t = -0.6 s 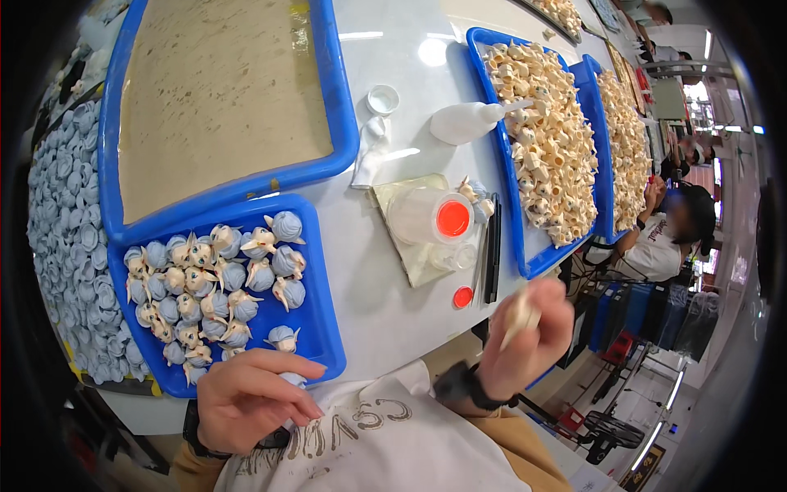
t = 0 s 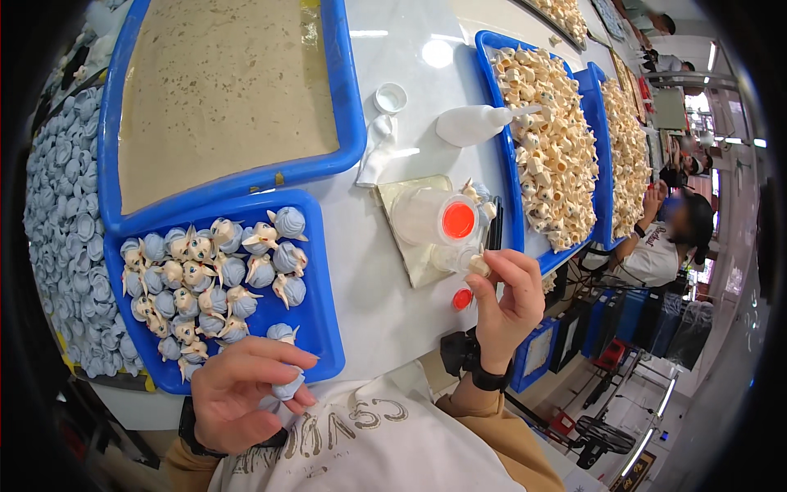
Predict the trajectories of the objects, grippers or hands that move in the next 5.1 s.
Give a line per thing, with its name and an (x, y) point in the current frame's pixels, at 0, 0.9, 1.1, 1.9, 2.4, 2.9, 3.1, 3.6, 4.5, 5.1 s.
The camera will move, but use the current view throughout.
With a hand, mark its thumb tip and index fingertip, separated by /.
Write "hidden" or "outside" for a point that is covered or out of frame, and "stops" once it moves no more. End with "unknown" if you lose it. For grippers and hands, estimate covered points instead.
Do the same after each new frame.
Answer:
cream doll face with pointed ears: (478, 264) (485, 264) (468, 361) (380, 369) (334, 368) (336, 368) (333, 372) (329, 376) (292, 375) (267, 376)
light blue doll hair cap: (288, 385) (300, 380) (312, 380) (312, 399) (325, 376) (326, 374) (322, 380) (319, 388) (291, 390) (266, 392)
small white wiping cloth: (376, 150) (376, 150) (376, 150) (376, 150) (376, 150) (376, 150) (376, 150) (376, 150) (376, 150) (350, 220)
left hand: (284, 412)/(289, 371) (294, 403)/(292, 365) (299, 399)/(296, 354) (290, 392)/(273, 315) (301, 383)/(285, 301) (304, 380)/(300, 311) (300, 384)/(298, 313) (287, 381)/(292, 318) (274, 401)/(287, 354) (240, 410)/(264, 356)
right hand: (468, 275)/(488, 257) (474, 275)/(495, 264) (444, 405)/(480, 354) (311, 431)/(296, 392) (311, 390)/(310, 343) (310, 400)/(315, 348) (308, 412)/(308, 354) (303, 414)/(296, 358) (522, 289)/(525, 274) (363, 308)/(346, 249)

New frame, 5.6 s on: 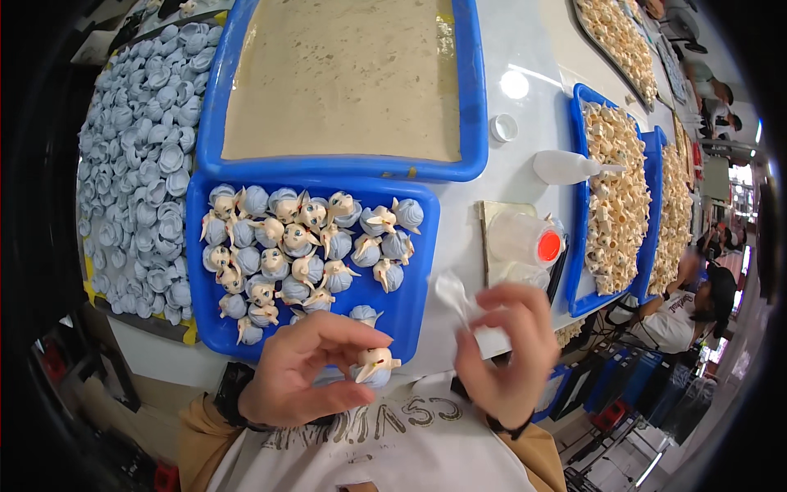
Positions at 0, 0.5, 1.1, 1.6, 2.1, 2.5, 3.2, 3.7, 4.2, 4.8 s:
cream doll face with pointed ears: (376, 360) (411, 355) (387, 318) (374, 308) stops
light blue doll hair cap: (374, 375) (397, 363) (381, 321) (369, 318) stops
handful of light blue doll hair caps: hidden hidden hidden hidden hidden hidden (99, 177) (82, 174) (66, 187) (88, 164)
left hand: (369, 399)/(378, 339) (403, 388)/(418, 341) (169, 329)/(107, 279) (176, 298)/(123, 251) (84, 239)/(81, 203) (128, 159)/(112, 124) (117, 178)/(110, 163) (97, 164)/(99, 160) (59, 145)/(76, 144) (63, 139)/(93, 118)
right hand: (471, 331)/(481, 317) (465, 346)/(472, 320) (389, 344)/(391, 299) (395, 337)/(388, 306) (406, 319)/(390, 299) (417, 347)/(404, 324) (401, 335)/(396, 320) (390, 354)/(383, 340) (416, 343)/(410, 335) (425, 334)/(415, 325)

